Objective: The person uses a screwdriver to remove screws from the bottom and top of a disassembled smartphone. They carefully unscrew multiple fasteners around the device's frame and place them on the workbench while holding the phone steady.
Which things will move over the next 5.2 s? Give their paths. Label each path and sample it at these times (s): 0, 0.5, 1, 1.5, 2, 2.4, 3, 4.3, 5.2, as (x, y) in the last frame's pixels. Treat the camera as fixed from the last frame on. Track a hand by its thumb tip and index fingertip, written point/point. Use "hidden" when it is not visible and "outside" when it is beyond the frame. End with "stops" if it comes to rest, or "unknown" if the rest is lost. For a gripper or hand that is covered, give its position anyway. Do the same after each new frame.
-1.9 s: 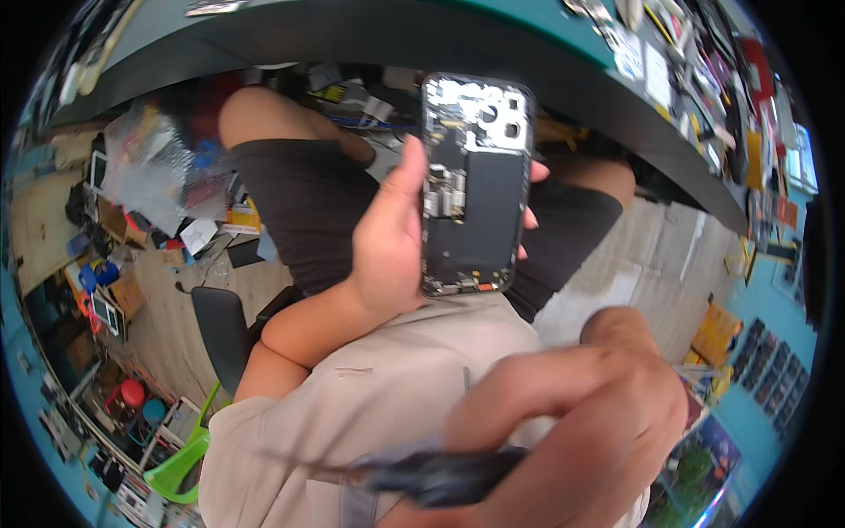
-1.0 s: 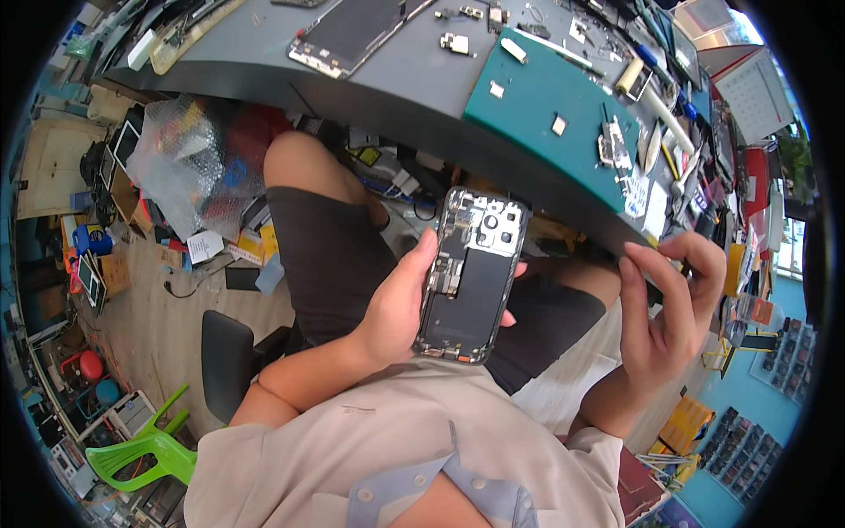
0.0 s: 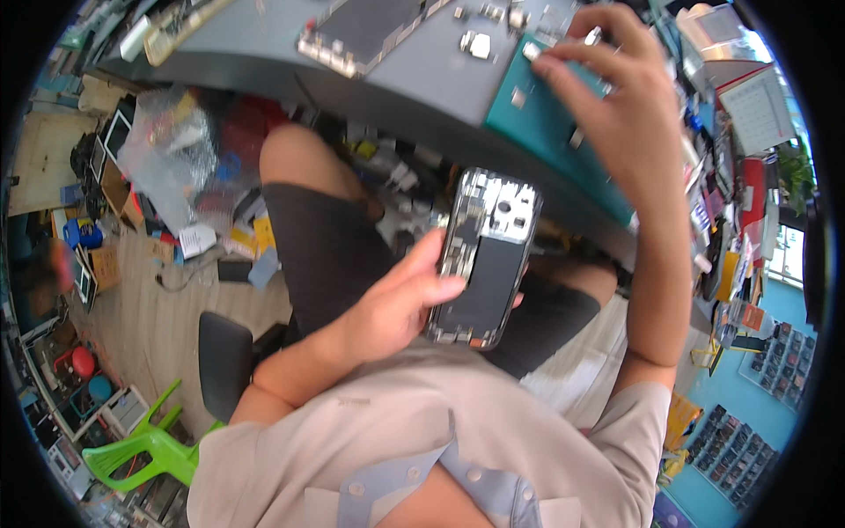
opened smartphone chassis: (483, 259) (485, 260) (488, 259) (506, 261) (505, 259) (506, 256) (510, 256) (500, 254) (500, 252)
black precision screwdriver: (594, 37) (600, 130) (589, 227) (570, 306) (560, 300) (560, 298) (563, 278) (610, 332) (598, 337)
small oblong metal phone component: (533, 54) (524, 152) (503, 257) (479, 341) (478, 340) (477, 340) (476, 339) (489, 340) (484, 343)
left hand: (466, 280)/(492, 223) (466, 277)/(500, 219) (466, 278)/(504, 218) (459, 338)/(500, 222) (477, 347)/(502, 218) (469, 345)/(503, 221) (465, 347)/(503, 219) (484, 339)/(493, 208) (481, 343)/(493, 209)
right hand: (555, 69)/(563, 51) (558, 64)/(563, 56) (591, 93)/(599, 70) (504, 343)/(508, 335) (503, 352)/(505, 335) (503, 356)/(501, 338) (501, 353)/(504, 333) (509, 368)/(510, 348) (513, 363)/(504, 343)

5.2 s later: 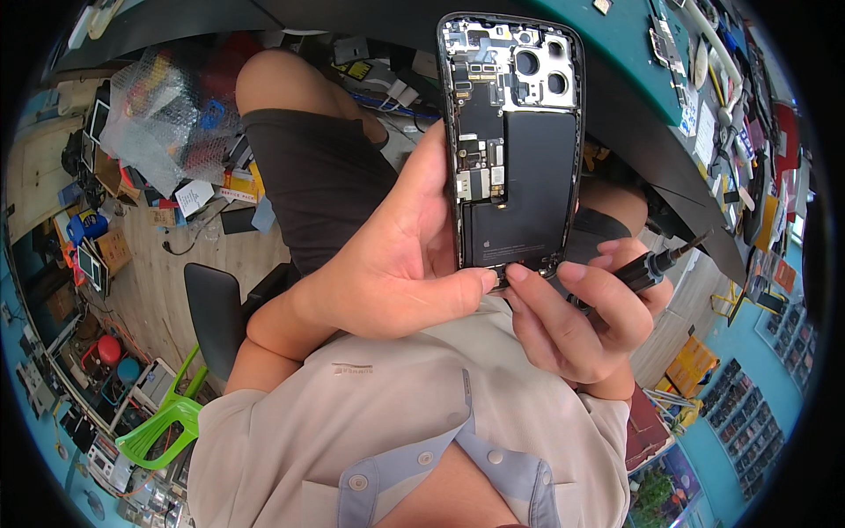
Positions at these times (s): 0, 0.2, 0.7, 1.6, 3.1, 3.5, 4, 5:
opened smartphone chassis: (512, 152) (515, 154) (518, 156) (498, 138) (364, 33) (342, 6) outside outside
black precision screwdriver: (642, 272) (634, 294) (615, 325) (738, 231) (745, 124) hidden outside hidden
small oblong metal phone component: (498, 276) hidden hidden (500, 261) (445, 158) (421, 121) (397, 96) (421, 65)
left hand: (494, 276)/(498, 99) (495, 277)/(498, 101) (494, 277)/(504, 102) (491, 260)/(484, 81) (436, 167)/outside (416, 118)/outside (392, 87)/outside (408, 51)/outside
right hand: (536, 301)/(525, 275) (533, 280)/(522, 279) (522, 269)/(521, 314) (580, 293)/(583, 273) (675, 119)/(693, 87) outside outside outside

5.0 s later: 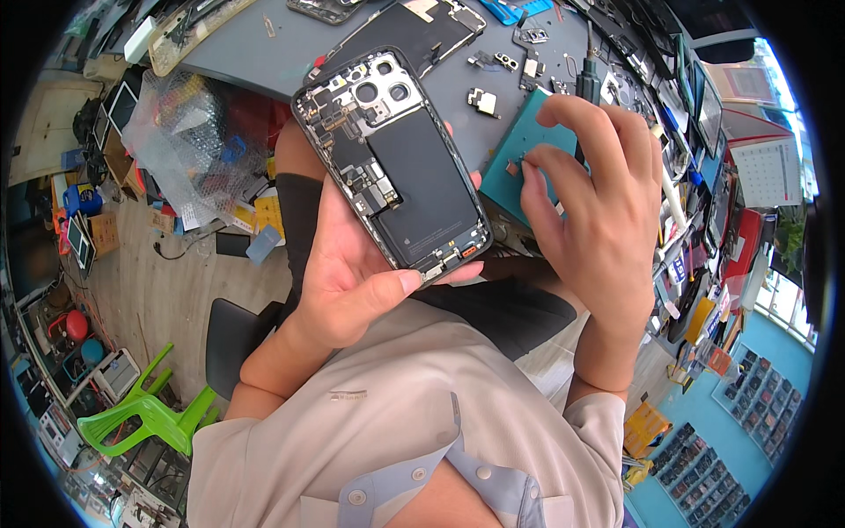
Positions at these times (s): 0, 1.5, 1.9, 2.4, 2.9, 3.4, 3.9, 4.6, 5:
opened smartphone chassis: (392, 169) (474, 202) (481, 201) (482, 206) stops
black precision screwdriver: (588, 88) (624, 228) (647, 233) (592, 339) (566, 332) stops
small oblong metal phone component: (430, 265) (482, 303) (489, 302) (486, 305) stops
left hand: (427, 275)/(381, 117) (477, 300)/(478, 145) (483, 301)/(480, 148) (488, 305)/(478, 149) (490, 312)/(483, 155) (489, 312)/(482, 153) (491, 305)/(479, 152) (487, 306)/(473, 150) (484, 309)/(472, 151)
right hand: (547, 175)/(551, 166) (528, 300)/(519, 287) (535, 307)/(543, 301) (628, 385)/(689, 367) (589, 361)/(640, 344) (587, 359)/(638, 342) (587, 358)/(641, 345) (598, 358)/(645, 340) (602, 354)/(644, 335)

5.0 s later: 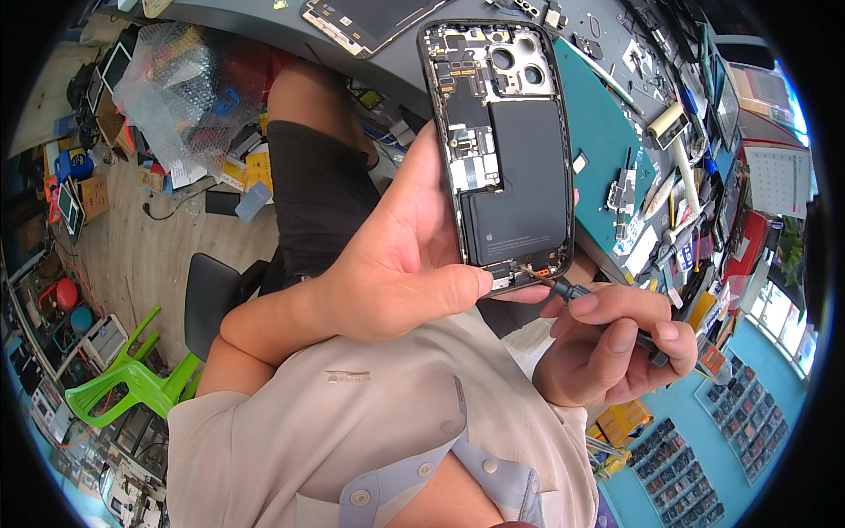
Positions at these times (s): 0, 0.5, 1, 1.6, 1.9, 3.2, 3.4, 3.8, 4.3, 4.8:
black precision screwdriver: (581, 300) (580, 299) (582, 303) (578, 301) (578, 302) (578, 322) (578, 327) (570, 331) stops
left hand: (495, 270)/(488, 95) (496, 273)/(489, 97) (508, 275)/(497, 104) (506, 275)/(500, 105) (500, 279)/(499, 106) (500, 283)/(499, 113) (499, 283)/(499, 107) (499, 283)/(494, 106) (496, 283)/(492, 110) (499, 286)/(487, 109)
right hand: (621, 334)/(666, 317) (625, 335)/(670, 316) (626, 339)/(674, 321) (620, 336)/(669, 321) (620, 336)/(670, 323) (585, 348)/(650, 337) (578, 353)/(645, 335) (515, 350)/(614, 340) (515, 334)/(613, 327) (528, 314)/(611, 326)

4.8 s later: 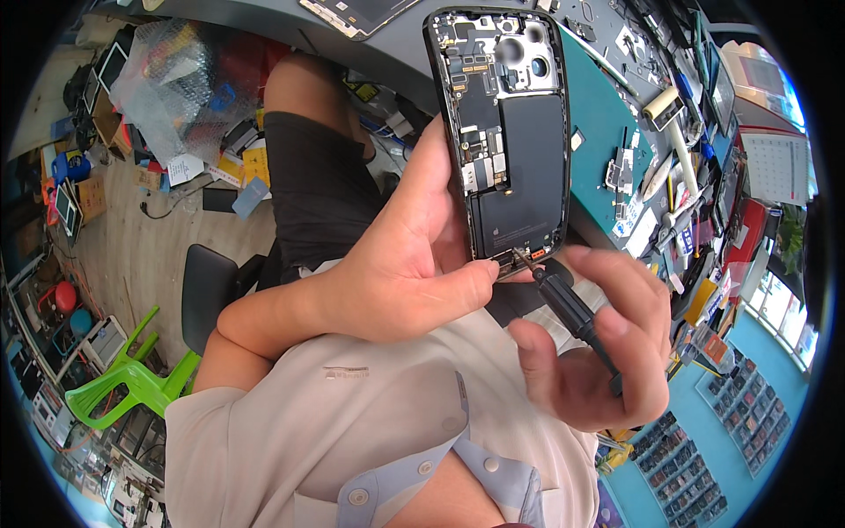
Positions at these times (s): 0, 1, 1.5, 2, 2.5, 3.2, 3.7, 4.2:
opened smartphone chassis: (502, 145) (484, 137) (485, 136) (491, 134) (486, 129) (453, 106) (419, 90) (478, 141)
black precision screwdriver: (569, 306) (549, 295) (551, 289) (670, 327) (535, 476) (672, 311) (668, 226) (641, 164)
small oblong metal phone component: (503, 260) (494, 254) (496, 252) (490, 247) (492, 247) (475, 224) (445, 203) (430, 257)
left hand: (496, 263)/(476, 88) (486, 261)/(471, 94) (488, 257)/(473, 89) (455, 247)/(486, 66) (465, 241)/(471, 52) (477, 224)/(434, 32) (442, 205)/(401, 32) (469, 200)/(457, 114)
right hand: (527, 291)/(613, 294) (491, 287)/(559, 300) (501, 282)/(559, 290) (644, 372)/(693, 368) outside (634, 281)/(659, 260) (606, 192)/(630, 185) (576, 153)/(594, 151)

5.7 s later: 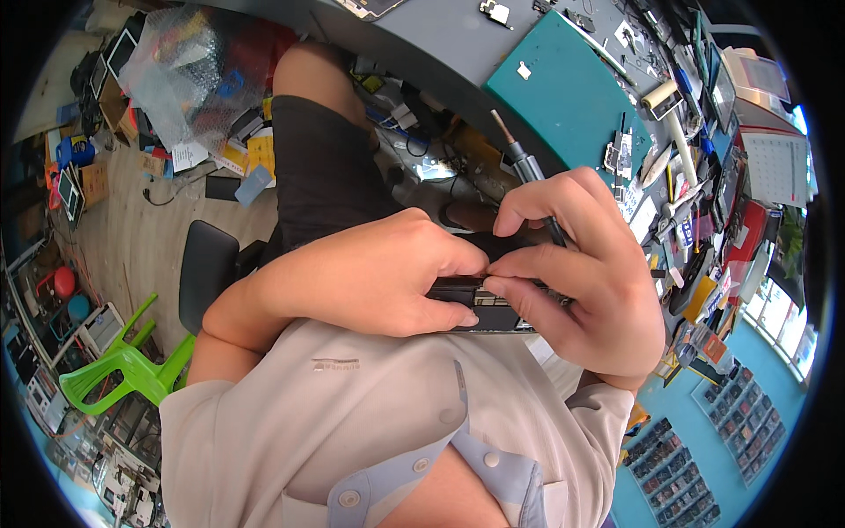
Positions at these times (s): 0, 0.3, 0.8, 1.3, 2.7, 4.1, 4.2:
opened smartphone chassis: (486, 306) (472, 294) (467, 286) (486, 173) (544, 155) (560, 167) (560, 170)
black precision screwdriver: (532, 176) (558, 185) (560, 187) (673, 227) (691, 223) (663, 242) (662, 243)
small oblong metal phone component: hidden hidden hidden (427, 252) (497, 239) (509, 257) (508, 260)
black and silver speaker module: (611, 156) (611, 156) (611, 156) (611, 156) (590, 261) (561, 273) (560, 275)
left hand: (463, 322)/(462, 296) (465, 313)/(474, 283) (462, 291)/(468, 260) (477, 213)/(477, 140) (516, 203)/(529, 107) (537, 234)/(540, 109) (536, 237)/(540, 110)
right hand: (507, 293)/(512, 269) (512, 285)/(510, 264) (522, 271)/(525, 244) (616, 202)/(639, 193) (583, 285)/(614, 251) (576, 293)/(593, 268) (575, 294)/(593, 269)

